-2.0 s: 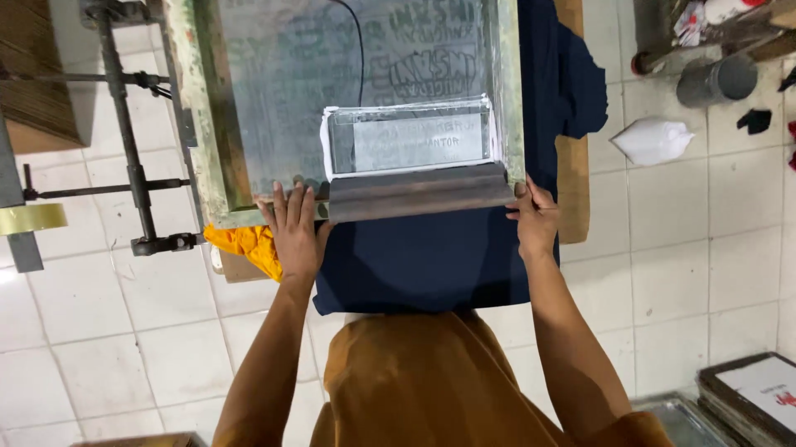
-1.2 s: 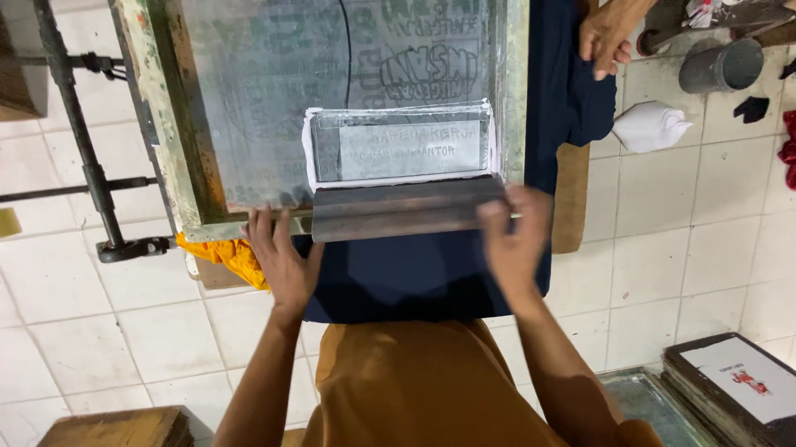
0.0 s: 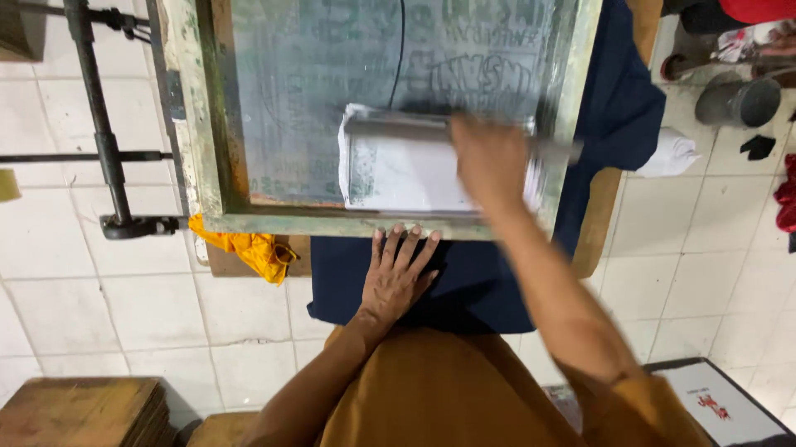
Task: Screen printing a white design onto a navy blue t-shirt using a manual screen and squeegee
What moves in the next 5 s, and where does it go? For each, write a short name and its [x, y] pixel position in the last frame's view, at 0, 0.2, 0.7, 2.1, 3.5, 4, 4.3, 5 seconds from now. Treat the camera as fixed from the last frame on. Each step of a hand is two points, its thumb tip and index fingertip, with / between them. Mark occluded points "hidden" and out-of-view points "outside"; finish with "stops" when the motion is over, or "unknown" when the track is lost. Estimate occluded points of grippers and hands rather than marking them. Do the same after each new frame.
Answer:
screen printing frame: [388, 84] [388, 88] [384, 82] [399, 87] outside outside outside [372, 136]
wooden-handled squeegee: [460, 137] [449, 188] [450, 211] [436, 221] stops
left hand: [438, 266]/[439, 234] [440, 268]/[438, 235] [439, 262]/[438, 230] [223, 148]/[213, 197] unknown
right hand: [464, 141]/[460, 137] [449, 191]/[440, 182] [441, 204]/[440, 192] [581, 181]/[566, 195] outside outside [374, 433]/[365, 403] [561, 237]/[562, 220]

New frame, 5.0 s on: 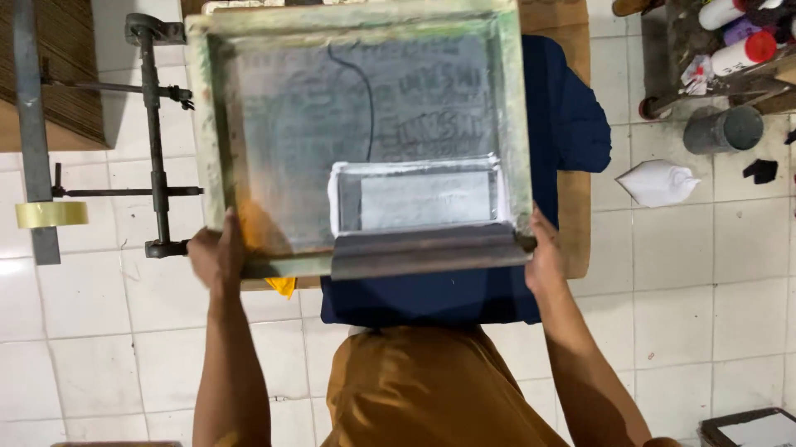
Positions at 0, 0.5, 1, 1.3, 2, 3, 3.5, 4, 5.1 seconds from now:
screen printing frame: [361, 143] [374, 96] [378, 106] [374, 113] [380, 107] [371, 104] [371, 102] [368, 103] [367, 115]
wooden-handled squeegee: [428, 251] [428, 251] [428, 251] [428, 251] [428, 251] [430, 213] [437, 197] [427, 163] [430, 168]
left hand: [237, 208]/[232, 241] [251, 160]/[246, 193] [250, 166]/[242, 195] [247, 169]/[235, 199] [252, 168]/[244, 192] [294, 214]/[223, 158] [296, 205]/[225, 151] [287, 214]/[223, 163] [287, 214]/[226, 169]
right hand: [534, 220]/[533, 207] [529, 175]/[534, 161] [529, 182]/[536, 168] [526, 188]/[532, 172] [529, 190]/[534, 173] [425, 217]/[416, 201] [419, 188]/[433, 186] [432, 167]/[416, 147] [445, 167]/[423, 158]

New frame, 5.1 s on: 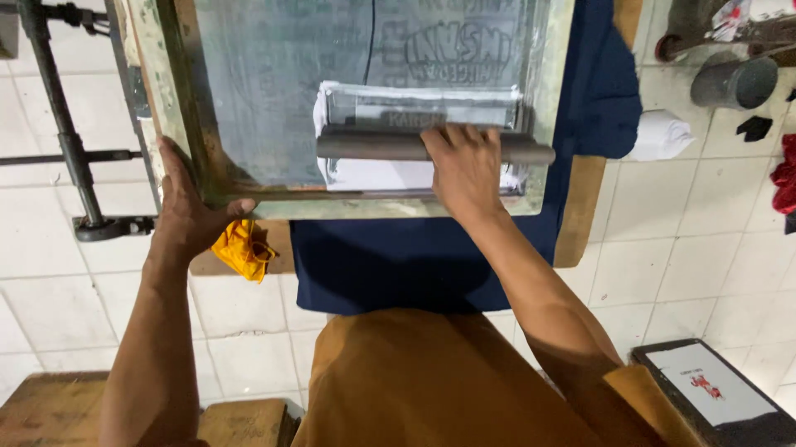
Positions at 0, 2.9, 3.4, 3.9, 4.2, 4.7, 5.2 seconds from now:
screen printing frame: [354, 65] outside [236, 180] [363, 37] [359, 37] [362, 44] [352, 56]
wooden-handled squeegee: [434, 147] [433, 197] stops
right hand: [456, 154]/[429, 141] [393, 410]/[375, 380] [482, 255]/[478, 227] [555, 169]/[558, 150] [554, 168]/[557, 149] [550, 178]/[557, 155] [541, 186]/[550, 163]

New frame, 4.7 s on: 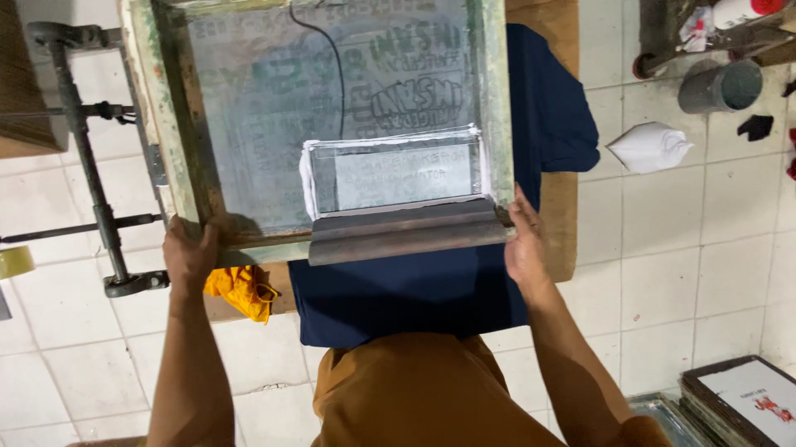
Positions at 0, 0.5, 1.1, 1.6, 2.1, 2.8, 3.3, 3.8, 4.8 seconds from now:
screen printing frame: [330, 114] [322, 124] [338, 122] [333, 124] [329, 118] [315, 123] [320, 120] [321, 127] [332, 120]
wooden-handled squeegee: [407, 232] [407, 232] [407, 232] [407, 232] [405, 229] [414, 208] [399, 188] [405, 195] [410, 227]
left hand: [213, 219]/[193, 227] [210, 221]/[192, 234] [214, 219]/[196, 227] [212, 220]/[196, 225] [250, 243]/[166, 199] [246, 244]/[159, 197] [243, 248]/[166, 205] [243, 245]/[171, 205] [239, 233]/[172, 205]
right hand: [511, 203]/[516, 183] [504, 212]/[511, 190] [505, 211]/[512, 190] [505, 211]/[513, 191] [405, 248]/[395, 227] [405, 216]/[399, 203] [400, 187]/[385, 174] [411, 195]/[392, 187] [399, 233]/[387, 224]

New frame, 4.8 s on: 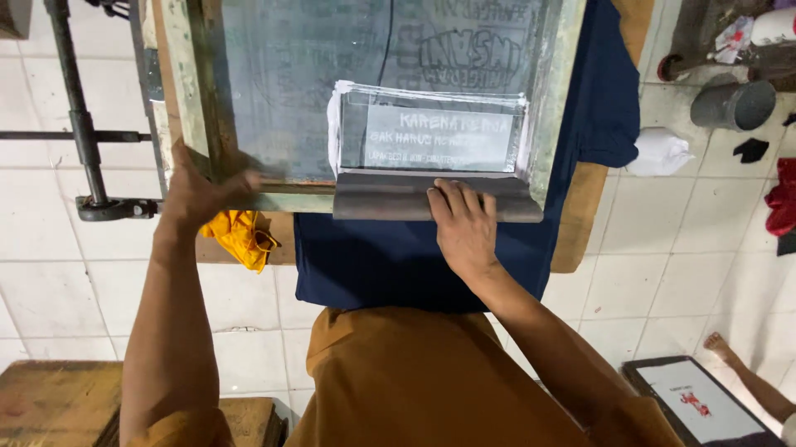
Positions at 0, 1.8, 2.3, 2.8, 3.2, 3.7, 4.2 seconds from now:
screen printing frame: [379, 65] [155, 377] [147, 366] [164, 236] [309, 81] [359, 38] [348, 37]
wooden-handled squeegee: [437, 199] [428, 184] stops
right hand: [438, 205]/[430, 194] [356, 393]/[357, 367] [373, 379]/[363, 350] [410, 293]/[400, 266] [521, 209]/[518, 192] [548, 161]/[554, 145] [541, 168]/[549, 153]

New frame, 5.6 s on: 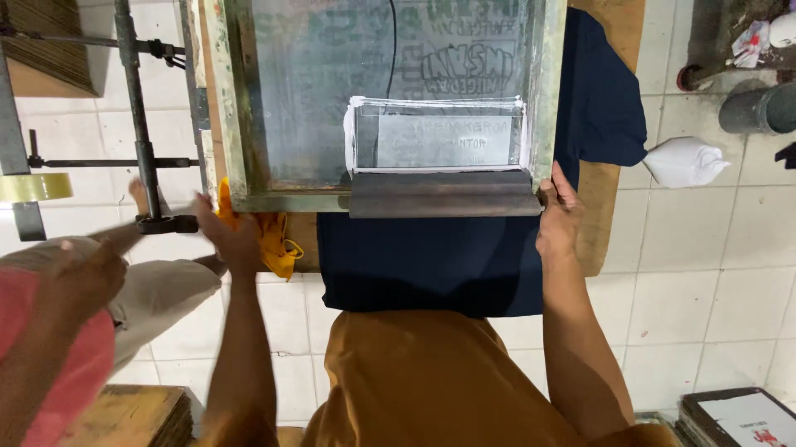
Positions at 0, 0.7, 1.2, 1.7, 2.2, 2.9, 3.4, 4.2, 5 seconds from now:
screen printing frame: [388, 72] [375, 106] [375, 106] [375, 106] [375, 106] [376, 66] [375, 77] [380, 79] [380, 84]
wooden-handled squeegee: [444, 195] [444, 195] [444, 195] [444, 195] [444, 195] [444, 195] [444, 195] [451, 167] [438, 158]
navy blue t-shirt: [442, 246] [442, 239] [443, 247] [443, 270] [443, 255] [443, 248] stops
left hand: [262, 206]/[213, 186] [309, 286]/[290, 279] [354, 328]/[345, 333] [330, 348]/[327, 341] [333, 342]/[320, 327] [344, 217]/[326, 182] [359, 211]/[323, 190] [436, 233]/[430, 198] [437, 236]/[431, 201]
right hand: [544, 180]/[556, 162] [577, 297]/[566, 295] [517, 336]/[518, 331] [541, 357]/[539, 351] [532, 354]/[538, 339] [538, 201]/[544, 192] [514, 196]/[539, 175] [446, 179]/[441, 162] [436, 147]/[432, 141]

